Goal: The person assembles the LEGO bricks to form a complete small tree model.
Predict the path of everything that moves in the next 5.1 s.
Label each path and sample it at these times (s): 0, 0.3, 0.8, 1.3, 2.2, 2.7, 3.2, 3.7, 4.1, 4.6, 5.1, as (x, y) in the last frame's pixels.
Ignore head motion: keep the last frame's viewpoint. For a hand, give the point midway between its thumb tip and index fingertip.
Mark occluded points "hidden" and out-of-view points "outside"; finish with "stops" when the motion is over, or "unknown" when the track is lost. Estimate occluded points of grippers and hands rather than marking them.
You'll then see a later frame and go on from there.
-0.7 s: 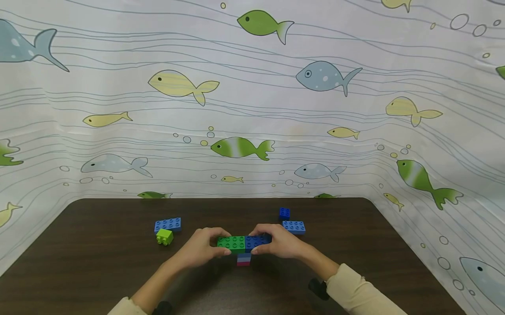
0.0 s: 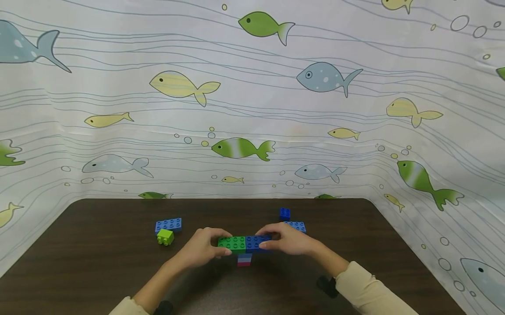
long light blue brick: (297, 226) (297, 226) (294, 226) (295, 226) (294, 235) (292, 224) (274, 226) (255, 238) stops
right hand: (254, 244) (273, 235) (289, 230) (288, 228) (288, 237) (283, 227) (264, 229) (246, 242) stops

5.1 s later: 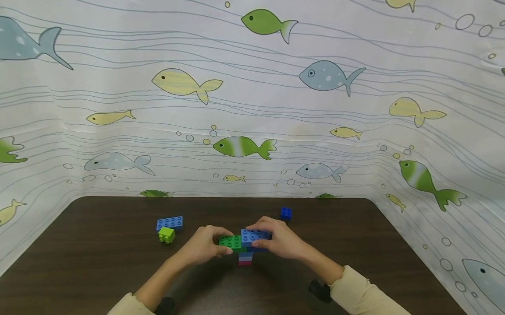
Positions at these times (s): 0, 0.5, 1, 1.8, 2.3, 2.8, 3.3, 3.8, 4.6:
left hand: (228, 248) (228, 247) (228, 248) (229, 246) (240, 240) (240, 240) (240, 240) (240, 240) (233, 236)
right hand: (245, 240) (245, 240) (244, 240) (243, 241) (246, 242) (252, 240) (258, 239) stops

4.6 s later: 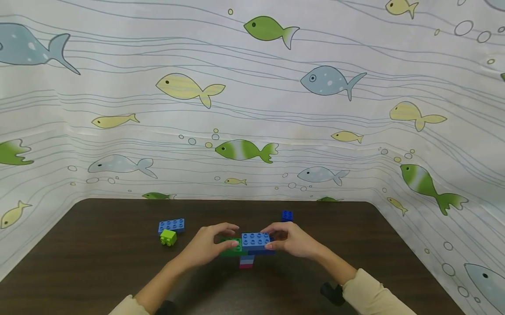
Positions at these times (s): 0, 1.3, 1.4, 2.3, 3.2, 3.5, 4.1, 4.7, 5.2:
small lime green brick: (168, 237) (167, 239) (166, 242) (170, 246) (226, 237) (232, 238) stops
left hand: (235, 238) (164, 244) (164, 246) (169, 249) (220, 238) (228, 240) (232, 241) stops

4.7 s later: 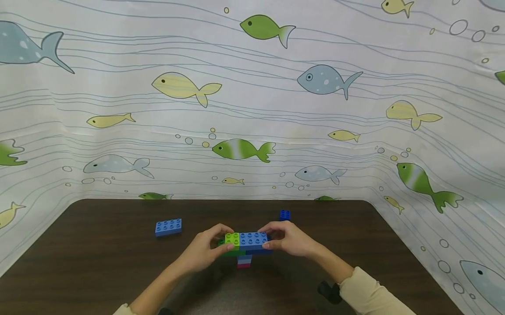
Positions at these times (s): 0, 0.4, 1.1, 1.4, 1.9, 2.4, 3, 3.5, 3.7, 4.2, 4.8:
long light blue brick: (168, 227) (168, 227) (168, 227) (168, 227) (168, 227) (168, 227) (169, 226) (170, 229) (170, 230) (177, 229) (202, 229)
left hand: (230, 242) (230, 243) (230, 243) (229, 242) (221, 234) (181, 221) (162, 226) (162, 232) (162, 233) (168, 232) (192, 232)

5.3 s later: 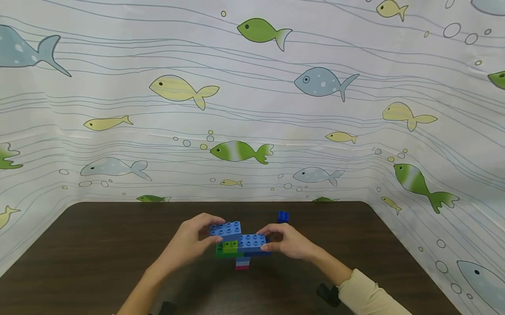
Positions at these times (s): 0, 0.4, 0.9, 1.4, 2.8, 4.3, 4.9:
long light blue brick: (226, 231) (244, 235) stops
left hand: (218, 234) (238, 238) stops

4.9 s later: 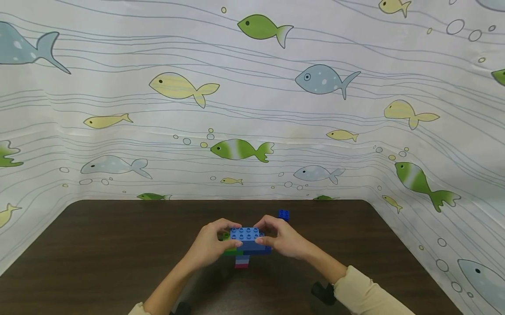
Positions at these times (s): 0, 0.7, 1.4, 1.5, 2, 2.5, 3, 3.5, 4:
small dark blue brick: (284, 215) (284, 215) (284, 215) (284, 215) (284, 215) (284, 215) (284, 216) (287, 227) (289, 234)
right hand: (250, 238) (250, 238) (251, 238) (251, 238) (267, 225) (280, 217) (280, 221) (282, 229) (284, 236)

